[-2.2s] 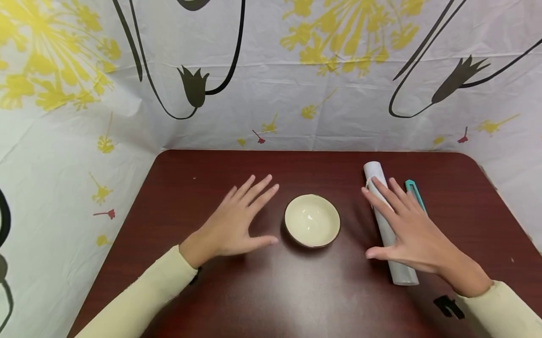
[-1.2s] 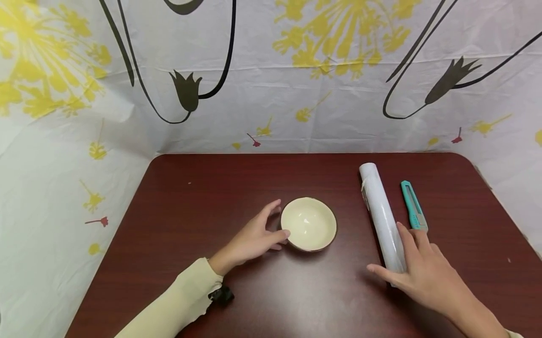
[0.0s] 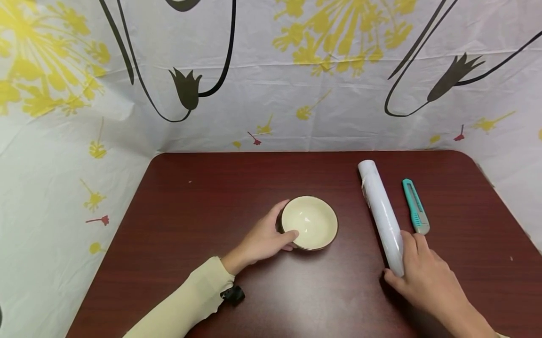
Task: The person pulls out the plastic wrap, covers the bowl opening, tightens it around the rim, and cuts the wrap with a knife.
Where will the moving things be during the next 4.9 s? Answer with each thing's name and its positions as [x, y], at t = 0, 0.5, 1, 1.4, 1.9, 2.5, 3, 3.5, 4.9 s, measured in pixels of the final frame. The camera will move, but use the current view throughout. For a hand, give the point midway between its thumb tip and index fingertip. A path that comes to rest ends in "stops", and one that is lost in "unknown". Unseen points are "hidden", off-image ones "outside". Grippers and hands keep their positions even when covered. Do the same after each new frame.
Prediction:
cream ceramic bowl with dark rim: [309, 223] [310, 224] [310, 228] [311, 229] [312, 231] [314, 231] stops
white roll of plastic wrap: [383, 218] [373, 211] [359, 199] [343, 193] [328, 187] [319, 186] [311, 186] stops
left hand: [300, 217] [300, 219] [302, 221] [302, 222] [303, 224] [304, 223] [306, 222] [306, 216] [277, 181]
right hand: [401, 252] [393, 243] [383, 228] [374, 218] [367, 205] [364, 191] [355, 186] [351, 184] [351, 188]

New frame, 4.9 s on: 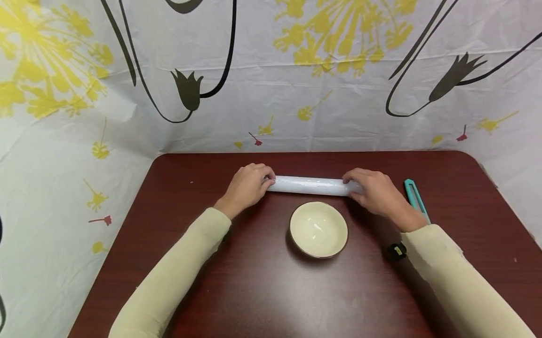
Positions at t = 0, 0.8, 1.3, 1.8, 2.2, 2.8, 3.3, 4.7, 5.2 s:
left hand: [278, 181] [276, 176] [273, 173] [271, 166] [271, 159] [271, 147] [271, 139] [270, 121] [270, 135]
right hand: [352, 188] [358, 180] [357, 172] [360, 169] [364, 166] [371, 154] [374, 147] [386, 131] [390, 135]

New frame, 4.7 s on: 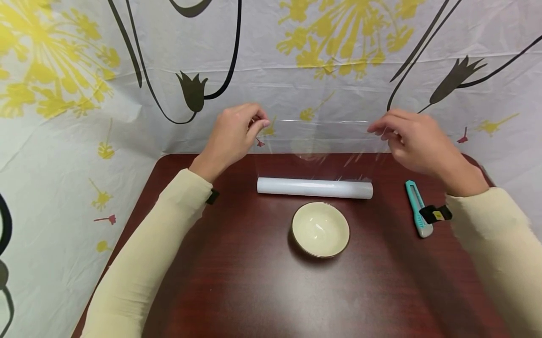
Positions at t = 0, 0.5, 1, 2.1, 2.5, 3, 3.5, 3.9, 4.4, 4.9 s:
white roll of plastic wrap: [315, 188] [315, 193] [316, 196] stops
left hand: [273, 122] [274, 136] [271, 156] [263, 198] [261, 214] [263, 233] [263, 249] [264, 265] [262, 278] [264, 284]
right hand: [387, 132] [391, 136] [401, 155] [418, 201] [426, 218] [425, 231] [425, 252] [418, 264] [413, 276] [408, 281]

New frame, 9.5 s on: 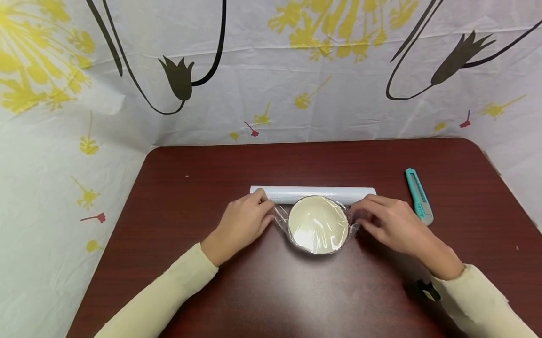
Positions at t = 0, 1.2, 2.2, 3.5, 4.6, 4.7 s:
left hand: [276, 212] [287, 226] [292, 216] [296, 233] [294, 227] [294, 228]
right hand: [361, 217] [358, 229] [349, 219] [351, 230] [356, 230] [354, 234]

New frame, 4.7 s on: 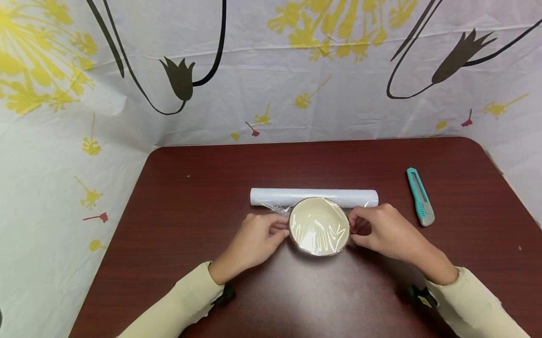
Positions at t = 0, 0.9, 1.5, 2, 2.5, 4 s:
right hand: [354, 233] [353, 237] [363, 226] [373, 191] [370, 192] [377, 199]

